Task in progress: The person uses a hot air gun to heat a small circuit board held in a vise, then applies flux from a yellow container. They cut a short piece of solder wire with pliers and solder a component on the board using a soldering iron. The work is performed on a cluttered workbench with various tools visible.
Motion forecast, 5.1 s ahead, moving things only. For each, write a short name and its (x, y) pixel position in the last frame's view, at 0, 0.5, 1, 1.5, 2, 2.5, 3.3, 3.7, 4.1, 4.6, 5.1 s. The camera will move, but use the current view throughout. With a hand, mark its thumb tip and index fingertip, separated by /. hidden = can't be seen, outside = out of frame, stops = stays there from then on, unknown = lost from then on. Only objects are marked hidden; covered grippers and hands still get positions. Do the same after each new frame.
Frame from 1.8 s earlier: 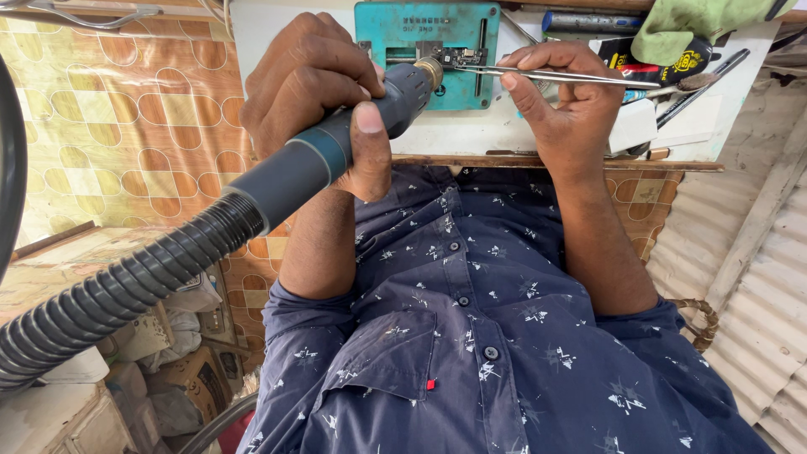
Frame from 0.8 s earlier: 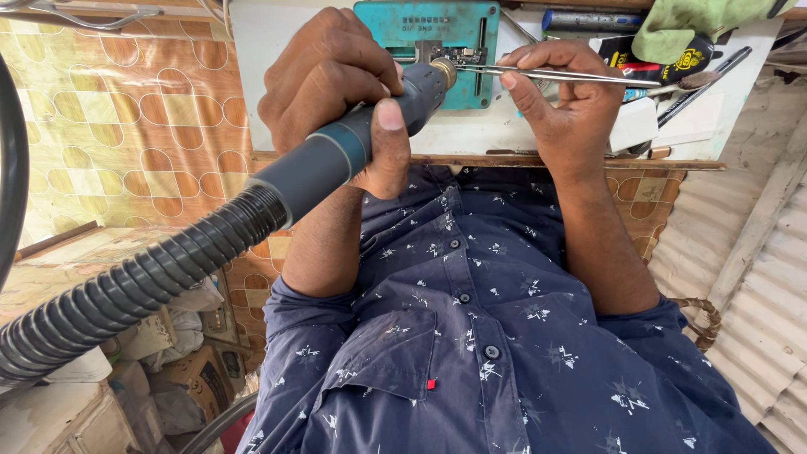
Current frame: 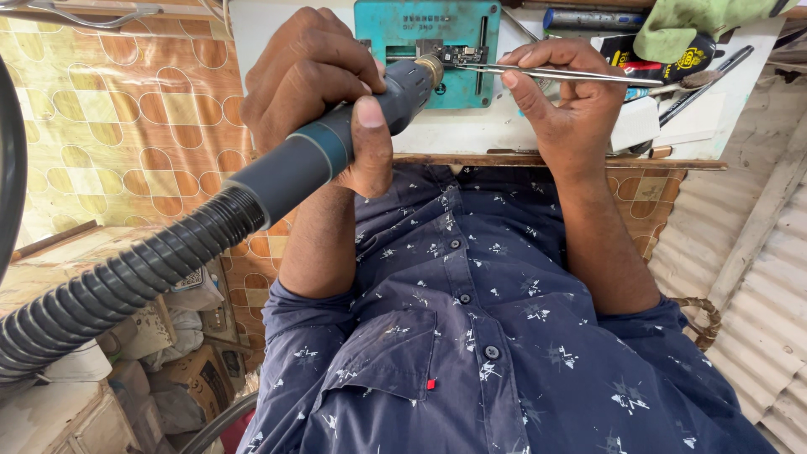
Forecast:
hot air gun: (330, 140) (344, 139) (355, 136) (346, 136) (333, 135) (336, 135) (350, 135) (344, 134) (328, 136) (346, 133) (350, 131)
left hand: (374, 90)/(361, 91) (391, 91)/(374, 93) (402, 89)/(384, 91) (392, 87)/(376, 92) (379, 85)/(367, 90) (381, 87)/(369, 92) (396, 86)/(382, 91) (387, 88)/(374, 93) (373, 89)/(362, 93) (390, 85)/(377, 90) (396, 84)/(382, 89)

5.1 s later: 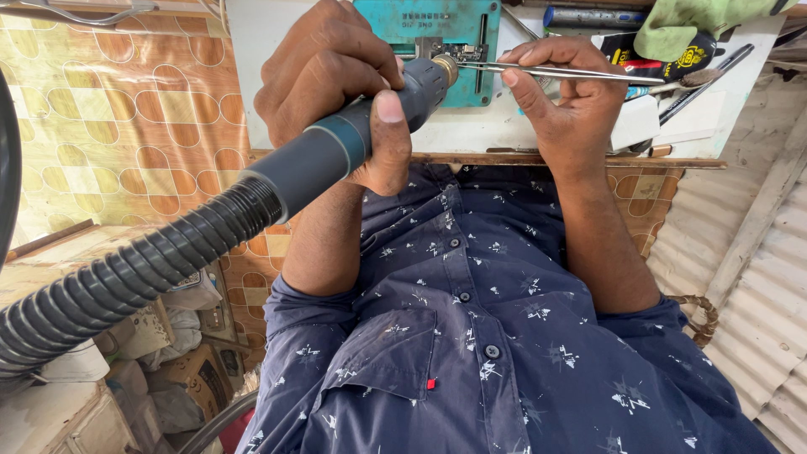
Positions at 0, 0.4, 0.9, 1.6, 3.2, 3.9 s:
hot air gun: (349, 131) (350, 131) (343, 131) (324, 135) (142, 188) (176, 180)
left hand: (395, 84)/(381, 89) (397, 83)/(383, 88) (389, 82)/(376, 87) (369, 89)/(356, 89) (46, 194)/(76, 165) (102, 183)/(124, 153)

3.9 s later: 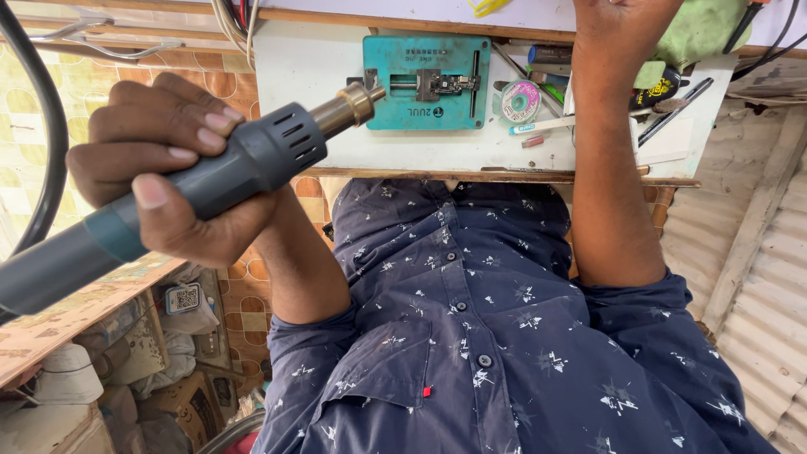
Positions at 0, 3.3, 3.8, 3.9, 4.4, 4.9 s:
yellow flux jar: hidden hidden hidden hidden (289, 54) (435, 180)
yellow jar lid: hidden hidden hidden hidden outside (472, 175)
right hand: outside (612, 84)/(622, 72) (619, 69)/(623, 68) (618, 63)/(622, 63) (592, 119)/(598, 57) (445, 226)/(448, 138)

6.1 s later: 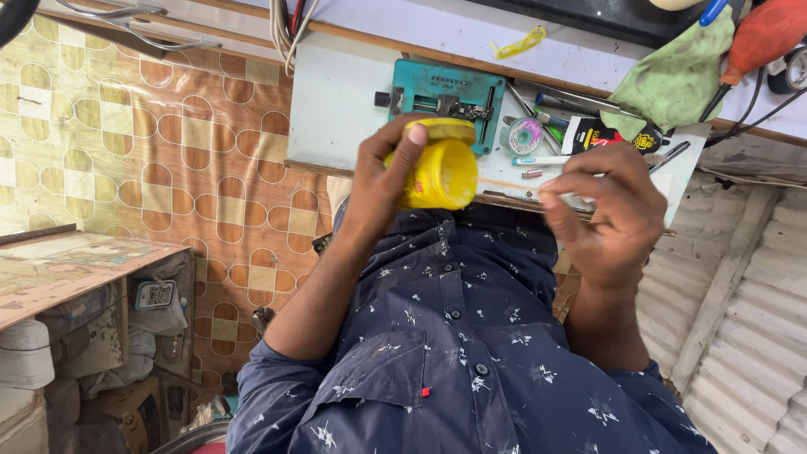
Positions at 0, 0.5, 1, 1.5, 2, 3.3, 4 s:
yellow flux jar: (438, 175) (384, 167) (391, 170) (392, 171) (447, 189) outside outside
yellow jar lid: (440, 130) (376, 120) (384, 123) (384, 123) (460, 143) outside hidden
thin wooden flux stick: (535, 193) (486, 129) (484, 122) (501, 126) hidden hidden hidden
left hand: (418, 130)/(440, 127) (341, 120)/(377, 118) (350, 120)/(386, 123) (351, 123)/(387, 122) (432, 137)/(458, 143) (493, 1)/outside outside
right hand: (536, 191)/(556, 189) (517, 141)/(521, 137) (511, 129)/(514, 128) (529, 136)/(531, 131) (481, 188)/(484, 168) (567, 131)/(574, 102) (539, 153)/(535, 144)

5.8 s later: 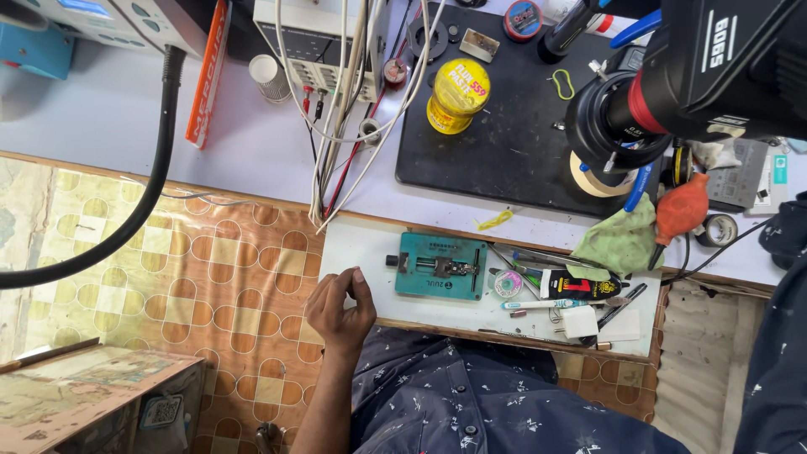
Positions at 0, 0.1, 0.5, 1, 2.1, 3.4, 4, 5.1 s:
small green and pink solder wire spool: (508, 284) (508, 284) (508, 284) (508, 284) (508, 284) (482, 311) (556, 280) (556, 280)
short piece of solder wire: hidden hidden hidden hidden hidden (456, 313) (429, 294) (363, 269)
left hand: (355, 267)/(356, 273) (355, 267)/(356, 273) (358, 265)/(359, 269) (416, 301)/(400, 242) (416, 289)/(391, 247) (470, 321)/(465, 305) (430, 302)/(428, 292) (362, 270)/(360, 265)

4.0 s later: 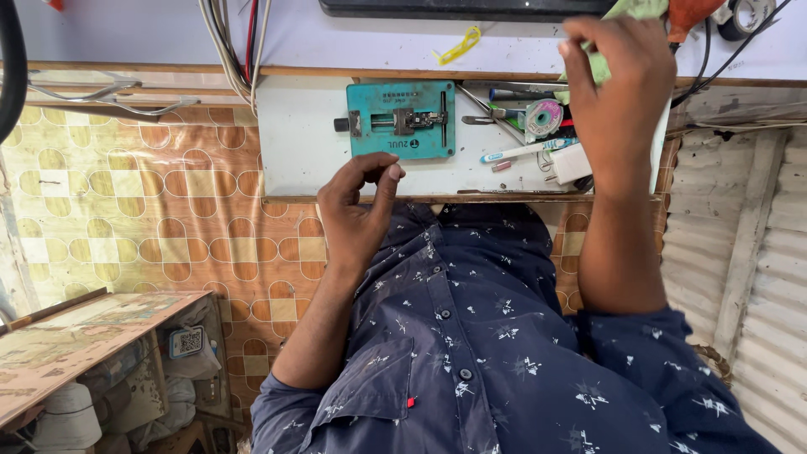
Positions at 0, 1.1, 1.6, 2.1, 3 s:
short piece of solder wire: (395, 160) (317, 148) (323, 145) (412, 161) (521, 102)
left hand: (398, 169)/(394, 158) (316, 149)/(313, 144) (324, 148)/(319, 142) (408, 166)/(409, 156) (508, 110)/(514, 109)
right hand: (566, 47)/(569, 40) (559, 8)/outside unknown

